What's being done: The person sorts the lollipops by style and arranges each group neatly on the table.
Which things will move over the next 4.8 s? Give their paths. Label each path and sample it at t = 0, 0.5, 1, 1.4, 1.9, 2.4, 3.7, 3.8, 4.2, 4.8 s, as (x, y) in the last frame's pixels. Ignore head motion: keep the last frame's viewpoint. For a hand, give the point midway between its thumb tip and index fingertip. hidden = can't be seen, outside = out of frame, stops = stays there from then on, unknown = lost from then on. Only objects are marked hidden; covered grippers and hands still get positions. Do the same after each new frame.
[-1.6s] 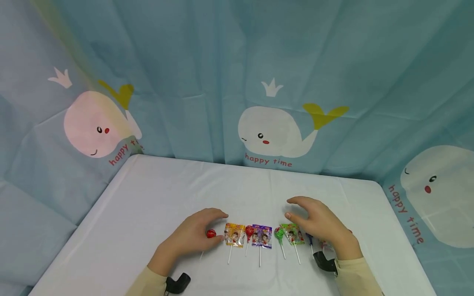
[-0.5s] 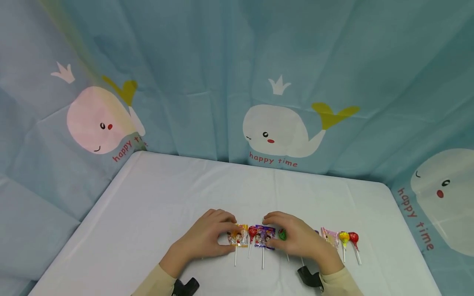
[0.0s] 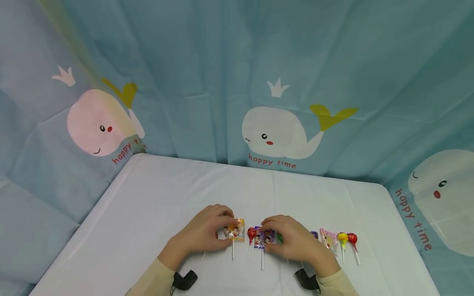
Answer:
orange flat-wrapped lollipop: (234, 231) (226, 213) (218, 203) stops
left hand: (230, 235) (222, 217) (213, 207) (212, 207) (214, 215) stops

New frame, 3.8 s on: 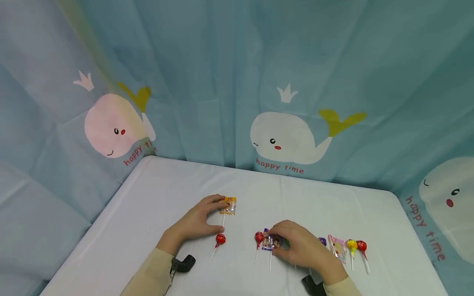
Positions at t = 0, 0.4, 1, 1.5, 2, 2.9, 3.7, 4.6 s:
purple flat-wrapped lollipop: (272, 240) (272, 240) (271, 240) (271, 240) (272, 238) (271, 229) (260, 218) (250, 212)
right hand: (266, 245) (266, 246) (266, 245) (266, 244) (267, 241) (266, 232) (255, 220) (244, 213)

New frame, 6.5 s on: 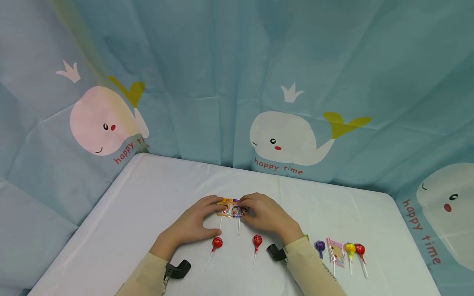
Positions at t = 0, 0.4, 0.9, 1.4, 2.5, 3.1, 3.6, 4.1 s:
right hand: (235, 214) (235, 214) (241, 212) (254, 221) (275, 235) (285, 243) (294, 249) (295, 250)

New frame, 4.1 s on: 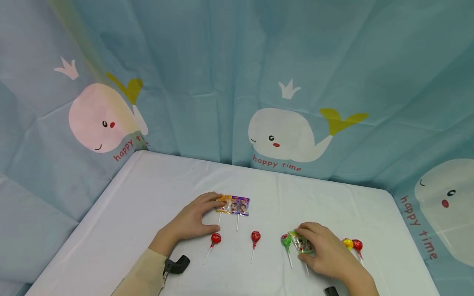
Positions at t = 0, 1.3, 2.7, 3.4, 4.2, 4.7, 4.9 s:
green flat-wrapped lollipop: (301, 243) (299, 238) (295, 227) (285, 221) (278, 215) (272, 213) (270, 210)
right hand: (293, 246) (291, 242) (288, 230) (278, 225) (269, 218) (264, 215) (262, 213)

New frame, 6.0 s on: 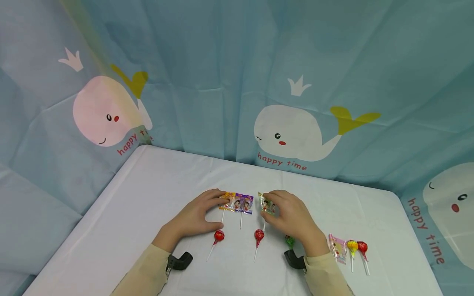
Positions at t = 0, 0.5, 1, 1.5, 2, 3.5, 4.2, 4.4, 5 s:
right hand: (257, 206) (253, 205) (251, 206) (250, 206) (250, 208) (256, 212) (271, 216) (275, 217) (289, 221)

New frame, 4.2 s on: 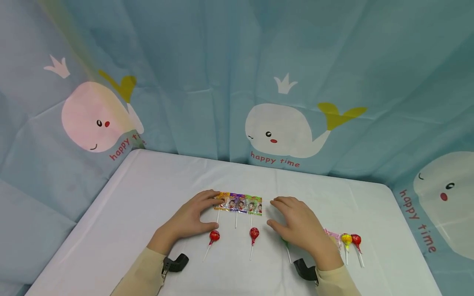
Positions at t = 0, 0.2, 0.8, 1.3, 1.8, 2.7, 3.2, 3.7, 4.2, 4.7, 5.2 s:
pink flat-wrapped lollipop: (333, 239) (333, 239) hidden hidden hidden (332, 239) (331, 240) (330, 240) (331, 238) (331, 235) (327, 228)
right hand: (265, 214) (269, 214) (283, 218) (297, 225) (308, 233) (322, 243) (323, 245) (322, 244) (322, 243) (321, 238) (318, 232)

